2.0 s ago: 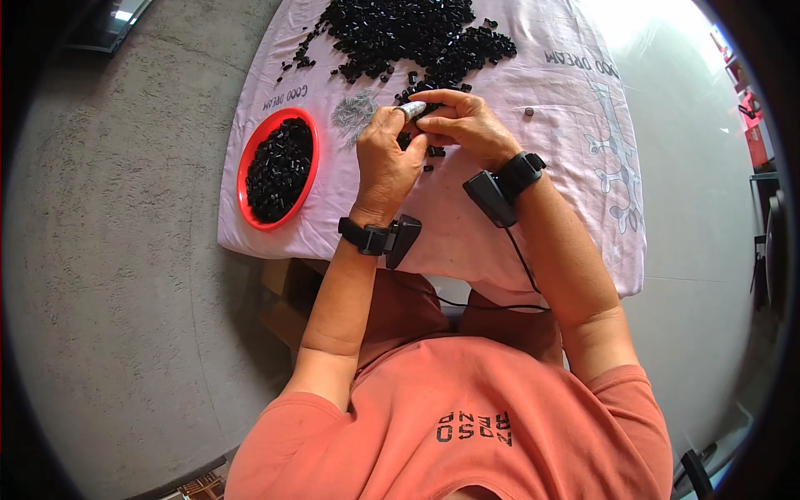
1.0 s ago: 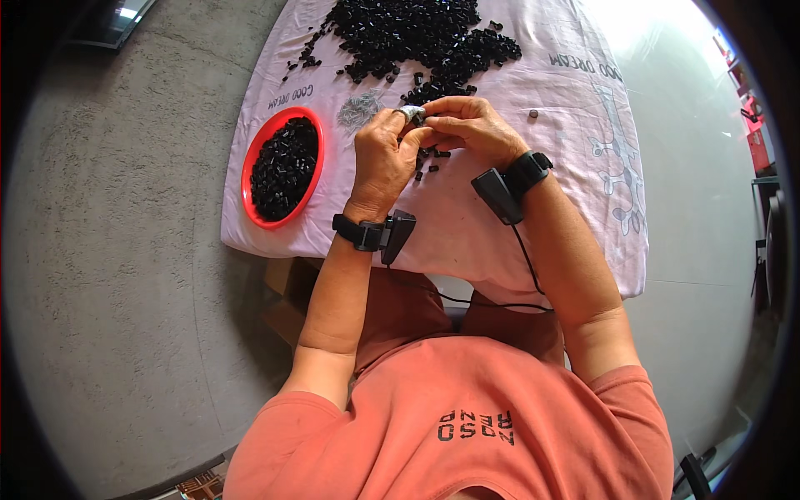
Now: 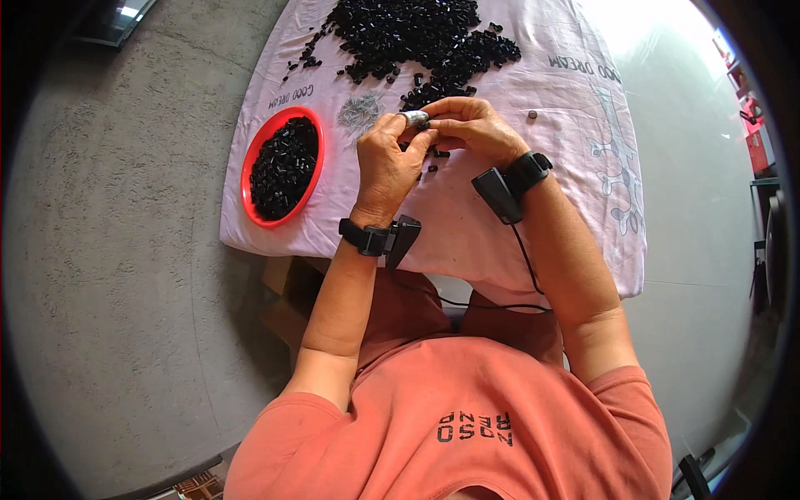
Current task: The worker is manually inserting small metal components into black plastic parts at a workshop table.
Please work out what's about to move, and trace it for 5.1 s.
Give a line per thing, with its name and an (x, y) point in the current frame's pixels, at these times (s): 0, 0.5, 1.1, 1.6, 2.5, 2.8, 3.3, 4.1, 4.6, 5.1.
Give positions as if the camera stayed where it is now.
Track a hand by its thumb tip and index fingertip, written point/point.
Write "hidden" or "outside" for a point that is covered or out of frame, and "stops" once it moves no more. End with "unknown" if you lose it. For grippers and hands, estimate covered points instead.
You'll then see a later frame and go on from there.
left hand: (431, 133)/(422, 123) (427, 135)/(420, 122) (431, 141)/(425, 127) (421, 146)/(411, 137) (373, 154)/(374, 147) (409, 158)/(408, 141) (424, 164)/(417, 154) (399, 154)/(401, 150) (393, 158)/(398, 147) (397, 165)/(399, 151)
right hand: (431, 120)/(420, 113) (431, 119)/(419, 111) (429, 120)/(416, 107) (436, 122)/(424, 112) (456, 94)/(452, 90) (457, 91)/(454, 88) (460, 93)/(456, 89) stops

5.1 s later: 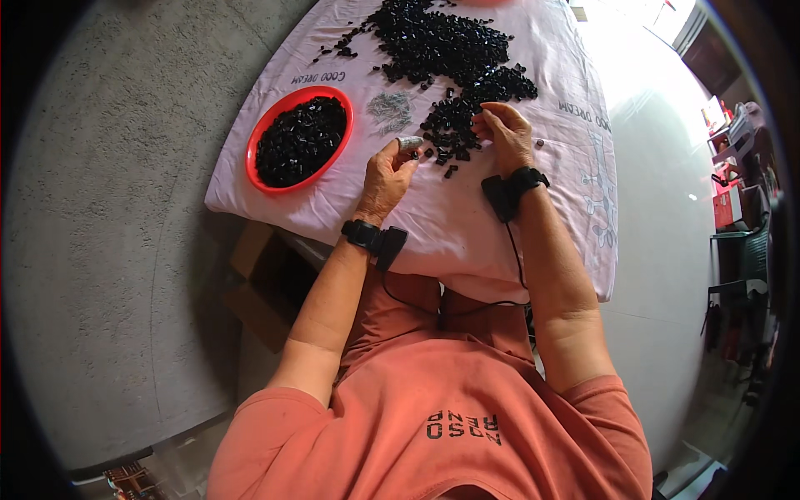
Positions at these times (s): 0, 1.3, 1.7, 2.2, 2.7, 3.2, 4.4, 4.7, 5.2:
small black plastic part: (414, 155) hidden (447, 114) (459, 104) hidden hidden hidden hidden hidden
left hand: (414, 161)/(419, 149) (439, 176)/(435, 172) (447, 119)/(446, 120) (456, 106)/(455, 103) (421, 102)/(421, 98) (368, 131)/(370, 120) (395, 120)/(403, 114) (430, 104)/(434, 95) (442, 112)/(440, 110)
right hand: (486, 110)/(481, 105) (478, 114)/(473, 108) (491, 111)/(483, 105) (474, 100)/(466, 99) (485, 104)/(479, 101) (485, 102)/(479, 96) (473, 102)/(467, 97) (462, 111)/(454, 105) (455, 118)/(445, 112)

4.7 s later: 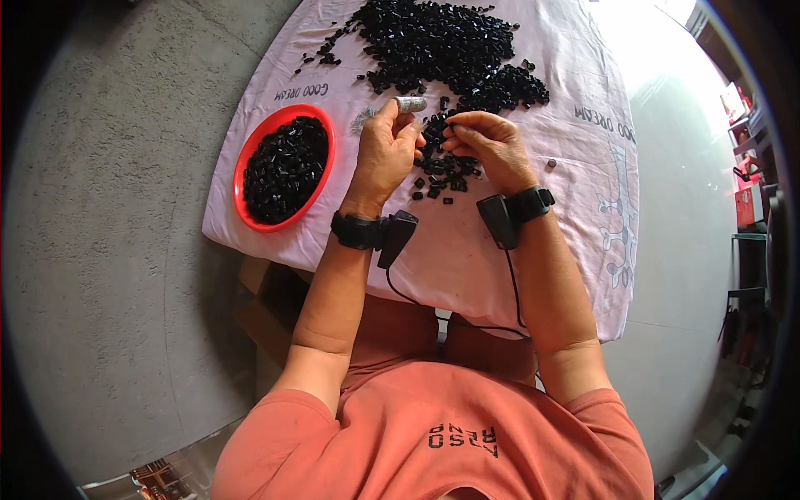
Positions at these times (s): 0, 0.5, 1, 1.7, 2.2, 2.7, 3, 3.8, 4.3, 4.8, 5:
small black plastic part: hidden hidden hidden hidden hidden (416, 195) (416, 194) (398, 171) (431, 130) stops
left hand: (419, 123)/(423, 110) (433, 131)/(431, 129) (427, 128)/(434, 109) (428, 125)/(431, 104) (430, 126)/(433, 110) (400, 180)/(405, 170) (412, 198)/(409, 177) (399, 175)/(402, 159) (423, 130)/(429, 127) stops
right hand: (457, 127)/(448, 119) (449, 136)/(438, 128) (444, 139)/(435, 135) (446, 133)/(441, 135) (444, 136)/(438, 135) (454, 126)/(446, 123) (461, 121)/(452, 117) (454, 128)/(446, 127) (447, 133)/(440, 134) (441, 137)/(434, 137) (438, 140)/(433, 138)

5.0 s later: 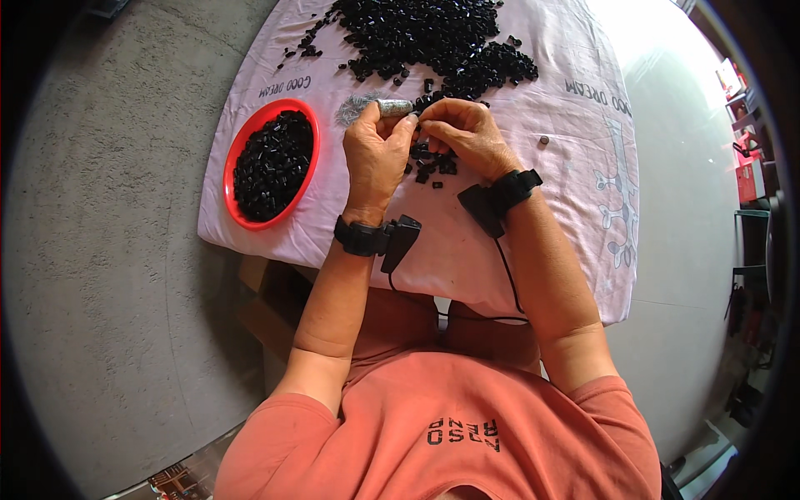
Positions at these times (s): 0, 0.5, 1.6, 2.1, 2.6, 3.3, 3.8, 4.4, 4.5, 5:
left hand: (412, 119)/(408, 113) (406, 117)/(401, 109) (405, 108)/(401, 97) (408, 113)/(406, 102) (408, 114)/(406, 103) (408, 115)/(406, 106) (410, 116)/(410, 107) (411, 117)/(410, 108) (413, 116)/(412, 108) (404, 116)/(406, 105)

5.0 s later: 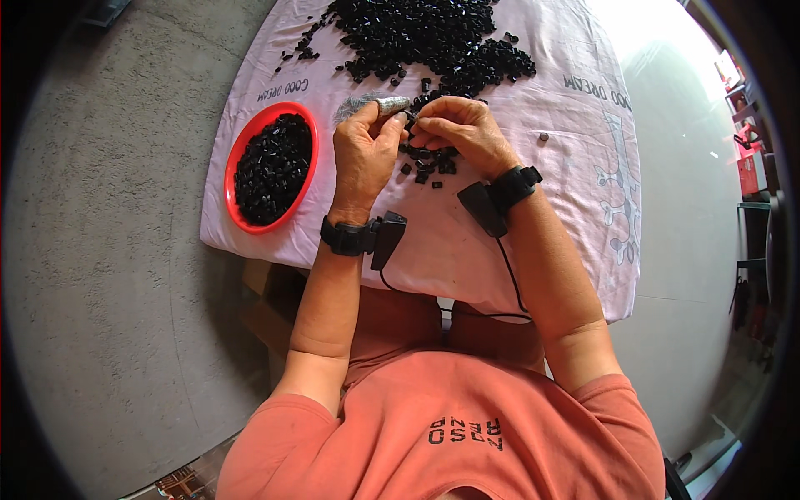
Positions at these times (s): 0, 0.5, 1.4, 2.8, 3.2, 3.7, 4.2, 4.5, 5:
left hand: (402, 116)/(404, 105) (406, 115)/(410, 109) (403, 121)/(404, 118) (404, 117)/(406, 115) (407, 120)/(413, 114) (419, 128)/(422, 107) stops
right hand: (423, 119)/(416, 120) (422, 120)/(417, 118) (418, 124)/(415, 123) (417, 124)/(422, 115) (418, 126)/(424, 116) (428, 120)/(430, 112) stops

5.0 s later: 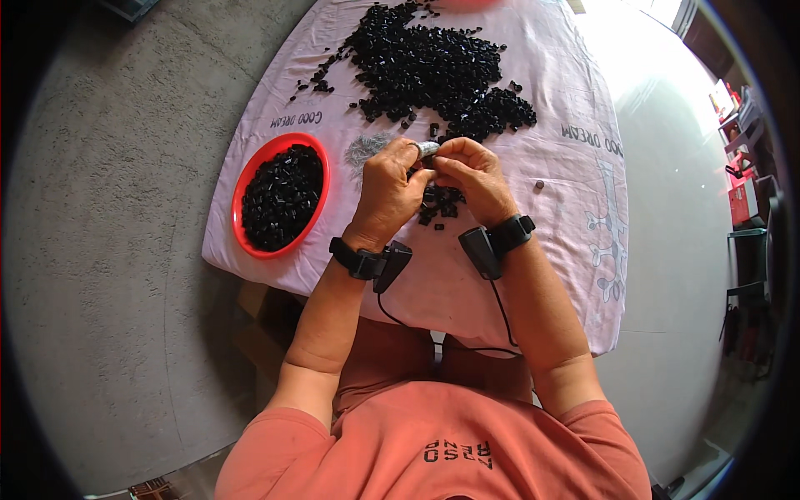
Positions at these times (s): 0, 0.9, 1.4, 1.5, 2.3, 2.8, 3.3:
left hand: (430, 172)/(429, 156) (426, 176)/(427, 159) (419, 162)/(421, 156) stops
right hand: (439, 158)/(437, 153) (432, 166)/(434, 159) stops

